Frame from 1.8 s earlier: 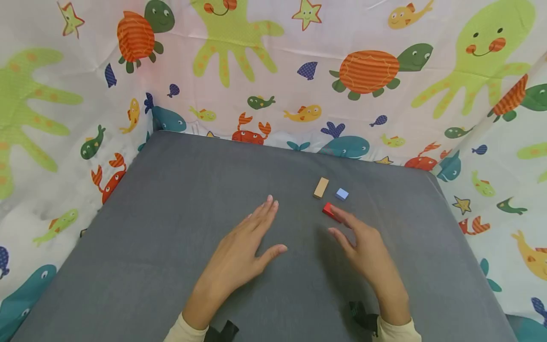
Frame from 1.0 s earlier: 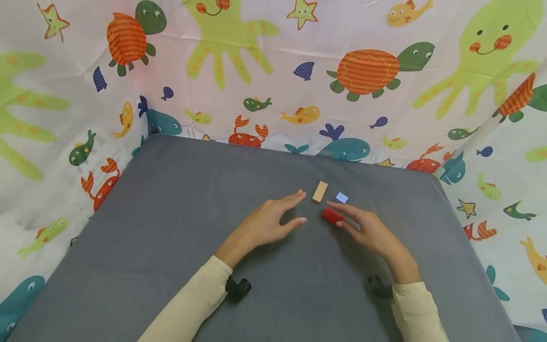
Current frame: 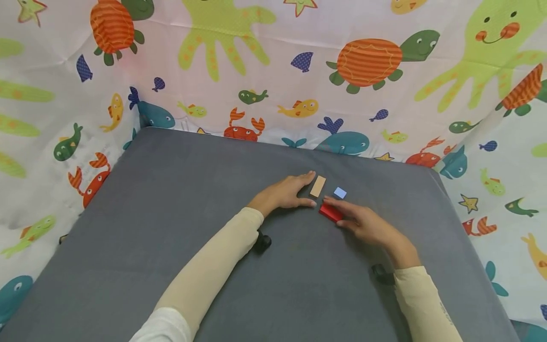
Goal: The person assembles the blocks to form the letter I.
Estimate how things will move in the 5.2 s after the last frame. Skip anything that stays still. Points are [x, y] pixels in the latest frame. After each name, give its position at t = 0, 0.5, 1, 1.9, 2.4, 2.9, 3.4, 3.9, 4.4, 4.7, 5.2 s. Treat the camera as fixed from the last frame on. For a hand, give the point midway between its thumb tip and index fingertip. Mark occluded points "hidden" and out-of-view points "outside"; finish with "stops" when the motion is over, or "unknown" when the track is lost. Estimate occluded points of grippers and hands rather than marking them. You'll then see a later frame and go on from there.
red rectangular block: [331, 213] [330, 213] [328, 216] [324, 228] [309, 237] [297, 241] [289, 245] [284, 238] [283, 235] stops
natural wood rectangular block: [318, 186] [317, 186] [317, 186] [301, 199] [291, 207] [285, 209] stops
left hand: [317, 188] [321, 186] [322, 185] [306, 197] [296, 205] [292, 209] stops
right hand: [333, 212] [330, 212] [328, 214] [323, 227] [309, 236] [297, 241] [288, 246] [282, 241] stops

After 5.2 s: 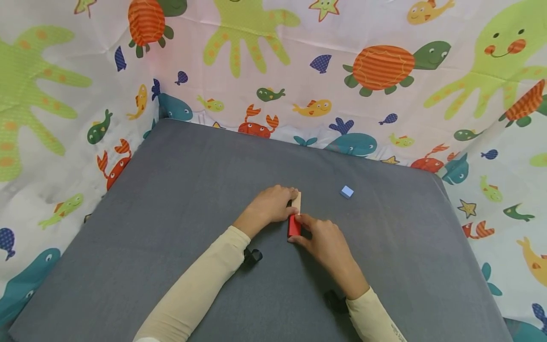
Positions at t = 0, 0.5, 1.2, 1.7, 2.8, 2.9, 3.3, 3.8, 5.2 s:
small blue cube: [347, 192] [347, 192] [347, 192] [347, 192] [320, 187] [312, 184] [295, 182] stops
left hand: [300, 200] [301, 202] [300, 211] stops
right hand: [293, 229] [294, 229] [294, 231] [326, 205] [321, 187] [314, 183] [297, 181] [295, 184] [298, 186]

